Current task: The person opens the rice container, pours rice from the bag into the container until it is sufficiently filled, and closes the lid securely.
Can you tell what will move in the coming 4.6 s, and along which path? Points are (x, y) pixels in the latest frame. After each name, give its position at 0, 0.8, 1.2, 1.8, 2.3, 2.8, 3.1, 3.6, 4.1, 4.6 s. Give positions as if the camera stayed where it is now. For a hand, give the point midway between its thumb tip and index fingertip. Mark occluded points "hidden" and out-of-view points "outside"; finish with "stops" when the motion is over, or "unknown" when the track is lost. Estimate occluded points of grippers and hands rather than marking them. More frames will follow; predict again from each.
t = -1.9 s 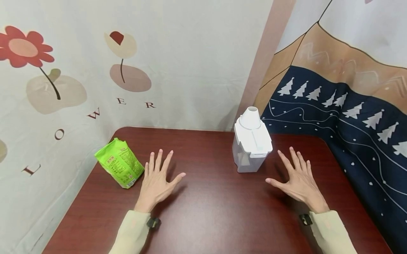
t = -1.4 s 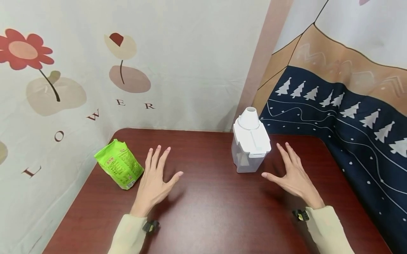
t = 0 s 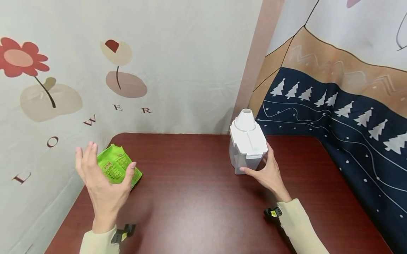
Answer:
white plastic rice container with spouted lid: (247, 145) (247, 145) (247, 144) (247, 145) (245, 146) (243, 148) (242, 150) (239, 153) (237, 156) (234, 158)
left hand: (108, 155) (104, 168) stops
right hand: (249, 154) (246, 154) (246, 154) (244, 154) (244, 156) (244, 157) (243, 159) (241, 161) (240, 164) (238, 166)

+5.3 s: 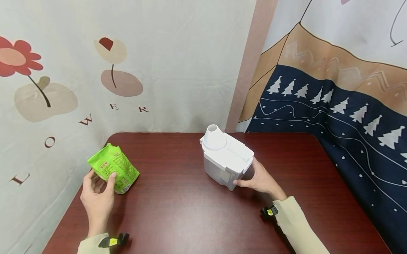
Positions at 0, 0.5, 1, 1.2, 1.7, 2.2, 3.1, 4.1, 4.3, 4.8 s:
white plastic rice container with spouted lid: (226, 159) (221, 163) (219, 164) (219, 164) (217, 166) (216, 167) stops
left hand: (99, 170) (99, 170) (100, 177) (103, 183) (129, 183) (158, 174) (189, 173) (192, 173) stops
right hand: (231, 166) (228, 169) (226, 170) (226, 171) (225, 171) (224, 172) (223, 173) (224, 172) (226, 170) (233, 163)

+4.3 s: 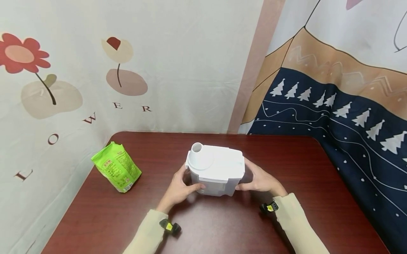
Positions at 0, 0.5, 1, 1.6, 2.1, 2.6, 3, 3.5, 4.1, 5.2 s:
right hand: (228, 171) (236, 164) (235, 163) (226, 171) (213, 179) (211, 180) (212, 177) (213, 173) (211, 171) (208, 175)

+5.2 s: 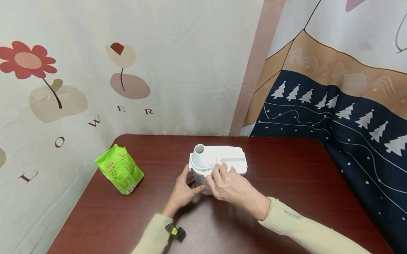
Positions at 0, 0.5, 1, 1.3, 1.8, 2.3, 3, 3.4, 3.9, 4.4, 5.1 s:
left hand: (198, 177) (198, 177) (198, 177) (198, 177) (198, 177) (198, 176) (197, 176) (197, 176) (196, 174) (194, 168) (193, 168)
right hand: (208, 177) (208, 177) (210, 180) (216, 183) (216, 184) (223, 174) (232, 165) (232, 166) (232, 166) (230, 169) (227, 172)

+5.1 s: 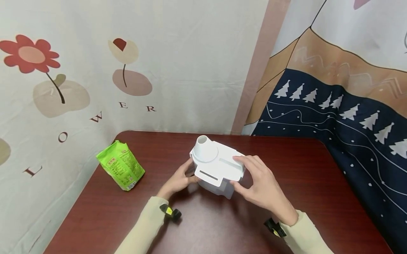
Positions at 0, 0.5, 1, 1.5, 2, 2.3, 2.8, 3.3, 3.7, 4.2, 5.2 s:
right hand: (227, 171) (229, 171) (230, 170) (227, 172) (222, 174) (221, 175) (222, 174) (221, 174) (219, 174) (216, 172) (215, 178)

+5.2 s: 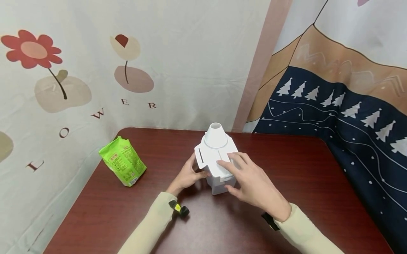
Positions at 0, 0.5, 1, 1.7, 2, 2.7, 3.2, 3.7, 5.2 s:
left hand: (202, 161) (202, 160) (202, 160) (202, 160) (202, 160) (202, 161) (201, 166) (204, 169) (204, 170)
right hand: (217, 175) (221, 172) (221, 172) (219, 175) (219, 175) (222, 176) (221, 168) (219, 167) (222, 172)

